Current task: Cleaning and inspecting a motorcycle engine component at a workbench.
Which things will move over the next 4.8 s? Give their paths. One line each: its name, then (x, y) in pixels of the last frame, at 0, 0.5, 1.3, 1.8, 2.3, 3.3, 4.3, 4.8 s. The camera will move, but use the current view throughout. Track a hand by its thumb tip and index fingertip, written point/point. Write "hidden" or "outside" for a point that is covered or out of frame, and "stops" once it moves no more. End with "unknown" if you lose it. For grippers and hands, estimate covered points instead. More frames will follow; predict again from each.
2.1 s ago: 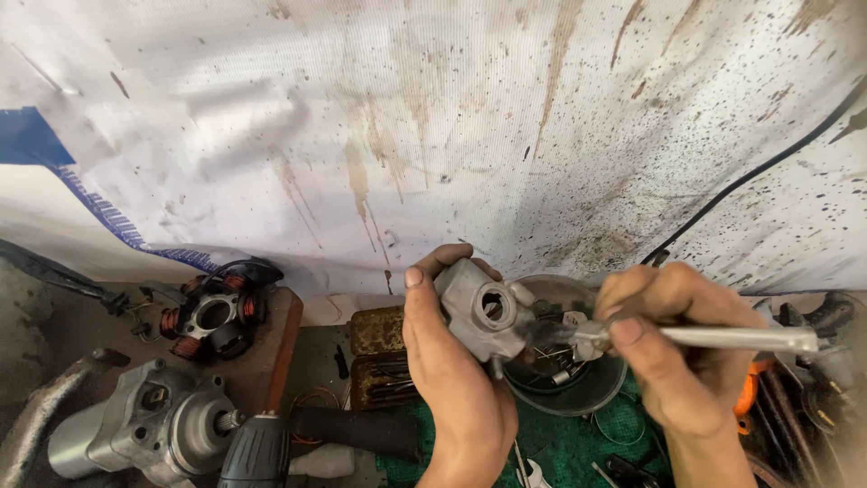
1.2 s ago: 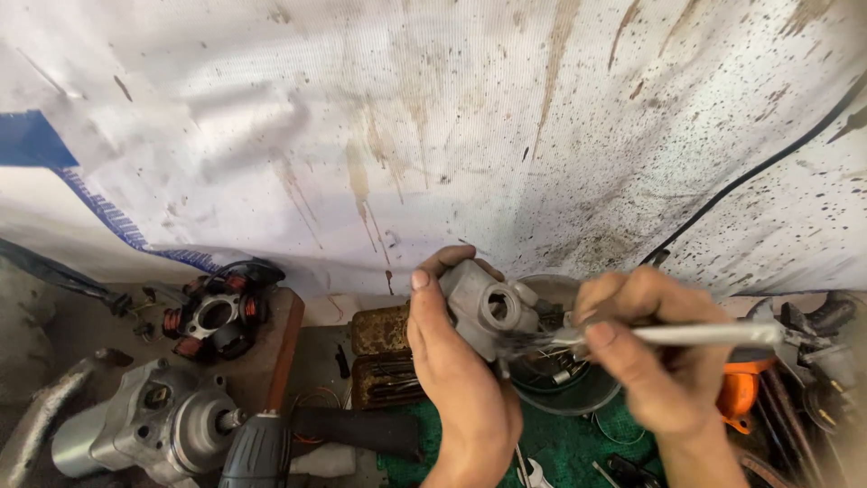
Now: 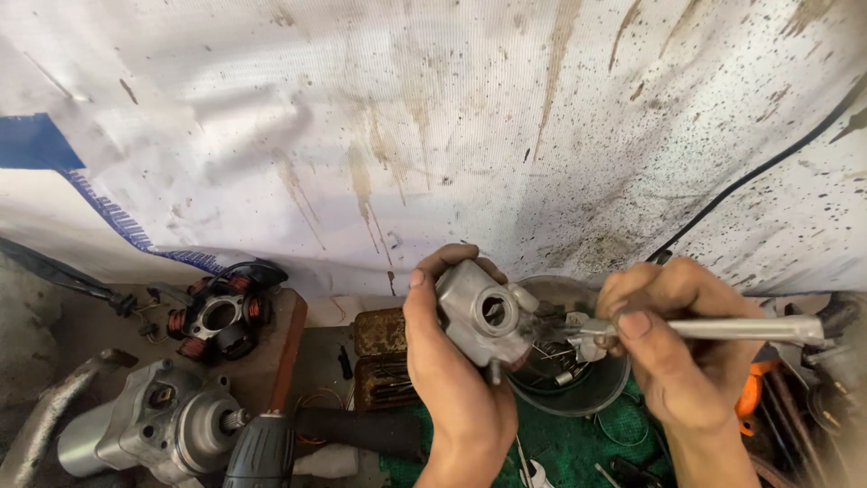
silver carburetor float bowl: (485, 316) (488, 315) (477, 316) (474, 308) (465, 316) (455, 324) stops
metal-handled cleaning brush: (673, 328) (641, 349) (666, 343) (620, 384) (648, 388) (573, 434) (567, 434) (601, 425)
left hand: (415, 282)/(467, 255) (420, 291)/(460, 262) (408, 286)/(458, 258) (416, 283)/(461, 254) (407, 282)/(460, 255) (386, 297)/(436, 265) stops
right hand: (636, 316)/(648, 340) (597, 337)/(617, 354) (624, 329)/(633, 346) (574, 381)/(584, 370) (594, 365)/(614, 358) (523, 421)/(555, 402) (526, 416)/(560, 426) (558, 416)/(598, 407)

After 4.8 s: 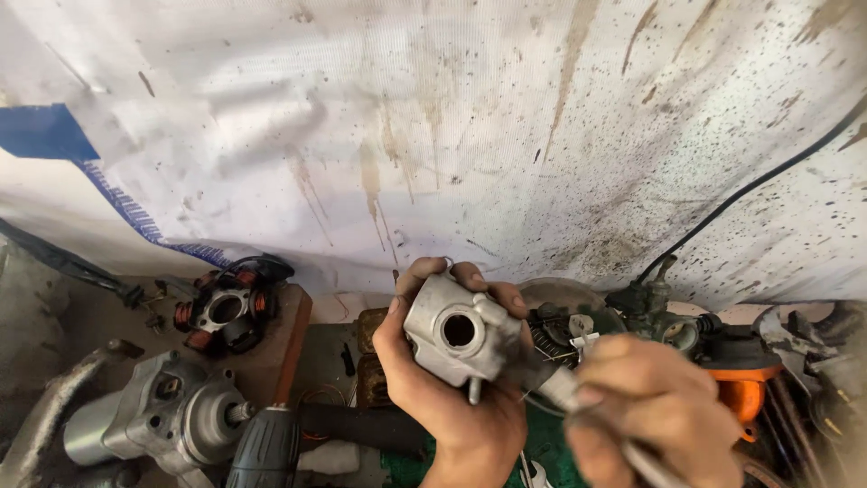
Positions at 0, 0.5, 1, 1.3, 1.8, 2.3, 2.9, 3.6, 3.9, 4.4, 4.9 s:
silver carburetor float bowl: (461, 331) (455, 330) (481, 310) (481, 320) (469, 322) (471, 327) (463, 322) (477, 325) (484, 326) (487, 322) (478, 316)
metal-handled cleaning brush: (610, 431) (607, 421) (615, 427) (608, 423) (632, 418) (634, 426) (568, 439) (616, 428) (633, 414) (610, 427) (571, 433)
left hand: (393, 301)/(442, 264) (384, 312)/(427, 270) (412, 293)/(438, 220) (416, 284)/(470, 273) (396, 295)/(446, 282) (401, 290)/(454, 284) (390, 290)/(448, 278) (405, 278)/(469, 281) (417, 269)/(483, 282) (417, 272)/(485, 279) (403, 282)/(460, 277)
right hand: (566, 421)/(606, 413) (568, 394)/(602, 393) (588, 406)/(611, 412) (577, 394)/(600, 403) (602, 388)/(625, 402) (602, 402)/(621, 403) (525, 419)/(569, 429) (584, 402)/(616, 415) (588, 400)/(615, 390) (562, 404)/(584, 407) (545, 417)/(587, 431)

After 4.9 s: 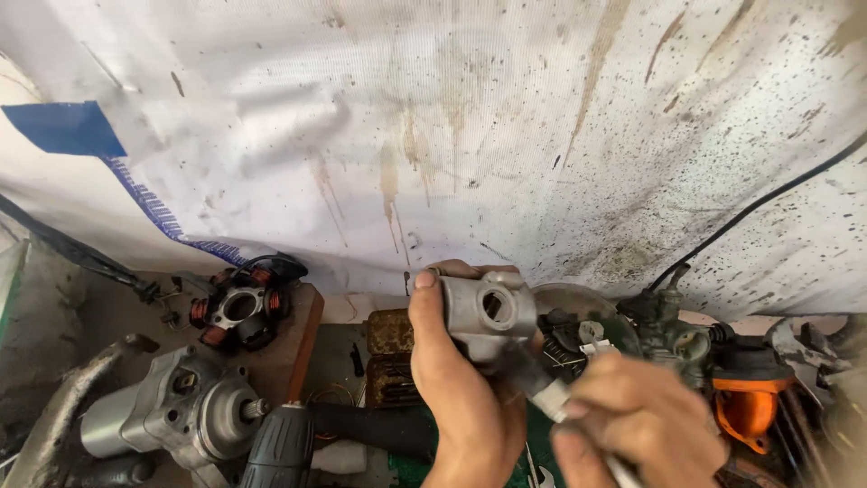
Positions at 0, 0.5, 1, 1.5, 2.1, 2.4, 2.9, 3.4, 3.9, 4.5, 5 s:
silver carburetor float bowl: (488, 314) (494, 317) (500, 333) (498, 325) (507, 325) (508, 332) (495, 333) (491, 323) (500, 337) (510, 340) (520, 341)
metal-handled cleaning brush: (580, 431) (618, 422) (658, 432) (643, 416) (620, 430) (677, 399) (682, 383) (585, 436) (747, 406) (616, 483) outside
left hand: (415, 279)/(470, 276) (425, 284)/(473, 273) (428, 276)/(496, 289) (427, 286)/(484, 277) (437, 294)/(480, 283) (438, 292)/(486, 288) (419, 287)/(480, 286) (419, 289)/(472, 280) (444, 274)/(510, 298) (451, 286)/(519, 303) (466, 278)/(526, 295)
right hand: (553, 415)/(596, 430) (586, 395)/(627, 412) (625, 423)/(685, 434) (636, 404)/(674, 408) (618, 422)/(644, 425) (668, 368)/(688, 376) (642, 335)/(633, 358) (563, 414)/(606, 440) (709, 358)/(731, 358) outside outside/(666, 466)

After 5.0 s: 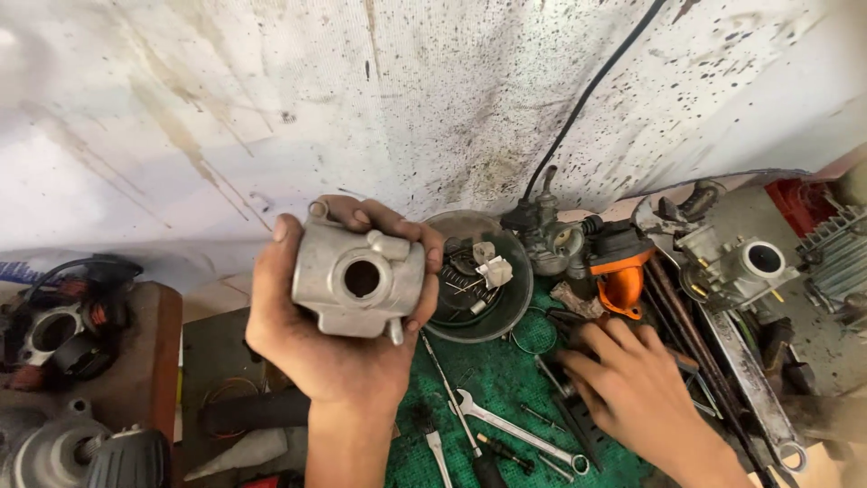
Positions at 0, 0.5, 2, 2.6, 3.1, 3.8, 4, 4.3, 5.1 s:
silver carburetor float bowl: (359, 278) (360, 271) (314, 293) (301, 296) (296, 297) (297, 294) (299, 291) (320, 284) (317, 271)
short dark flat scraper blade: hidden hidden (415, 287) hidden hidden hidden hidden hidden (390, 268)
left hand: (275, 222)/(356, 225) (278, 212)/(357, 221) (253, 283)/(298, 242) (260, 290)/(282, 243) (253, 290)/(274, 241) (256, 296)/(275, 246) (252, 283)/(276, 239) (235, 259)/(305, 218) (222, 230)/(321, 178)
right hand: (580, 386)/(559, 351) (582, 363)/(556, 343) (439, 278)/(451, 261) (413, 294)/(419, 274) (403, 303)/(410, 280) (400, 311)/(400, 294) (392, 287)/(398, 265) (474, 225)/(498, 187) (403, 284)/(417, 258)

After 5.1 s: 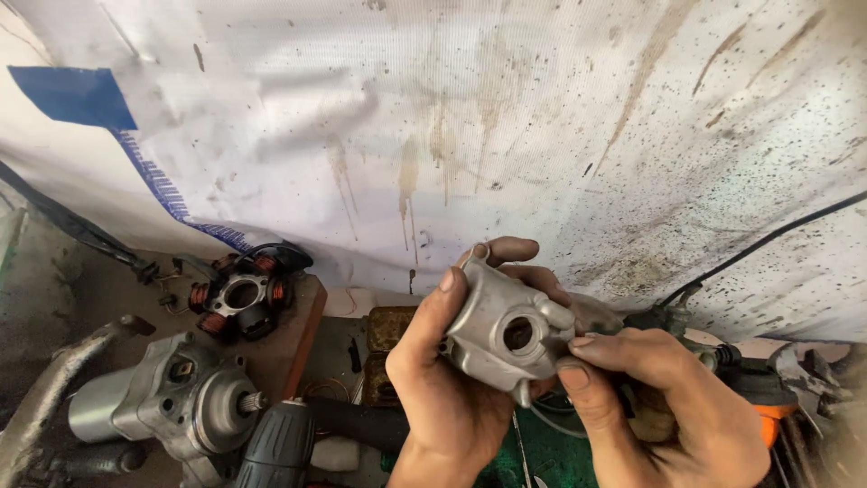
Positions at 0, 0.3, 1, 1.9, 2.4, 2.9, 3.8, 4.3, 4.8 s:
silver carburetor float bowl: (507, 331) (503, 340) (509, 337) (505, 332) (510, 330) (507, 326) (472, 310) stops
short dark flat scraper blade: (561, 347) (561, 344) (562, 339) (561, 331) (560, 326) (590, 310) (646, 279) (513, 331) (516, 327)
left hand: (447, 272)/(526, 250) (441, 287)/(508, 292) (443, 283)/(506, 286) (440, 281)/(502, 285) (446, 280)/(506, 283) (444, 280)/(499, 280) (410, 266)/(466, 259) (418, 263)/(478, 263) (405, 269)/(467, 267)
right hand: (571, 366)/(591, 347) (560, 371)/(583, 356) (577, 354)/(596, 338) (550, 369)/(575, 351) (575, 338)/(594, 325) (548, 366)/(569, 348) (647, 309)/(645, 278) (562, 348)/(537, 348) (548, 366)/(541, 373)

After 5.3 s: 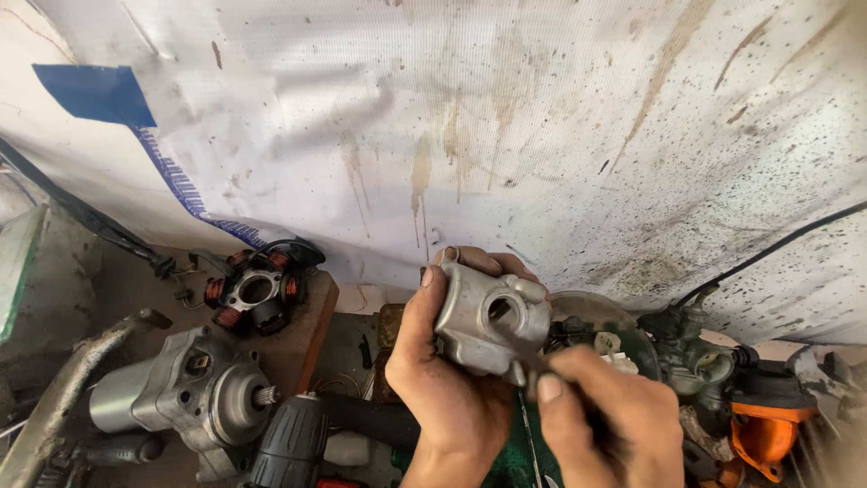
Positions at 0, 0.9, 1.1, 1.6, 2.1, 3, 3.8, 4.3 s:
silver carburetor float bowl: (490, 320) (496, 322) (494, 320) (493, 321) (522, 294) (517, 310) (527, 310) (563, 322)
short dark flat scraper blade: (528, 355) (548, 323) (527, 338) (526, 346) (573, 316) (544, 348) (554, 380) (644, 323)
left hand: (423, 277)/(483, 272) (436, 273)/(497, 274) (430, 276)/(487, 273) (423, 283)/(482, 271) (447, 274)/(503, 228) (441, 266)/(493, 271) (450, 275)/(500, 267) (546, 345)/(536, 225)
right hand: (551, 385)/(550, 391) (571, 359)/(571, 357) (574, 360)/(571, 356) (571, 359)/(568, 360) (602, 363)/(597, 361) (574, 388)/(575, 384) (580, 416)/(565, 414) (655, 354)/(633, 334)

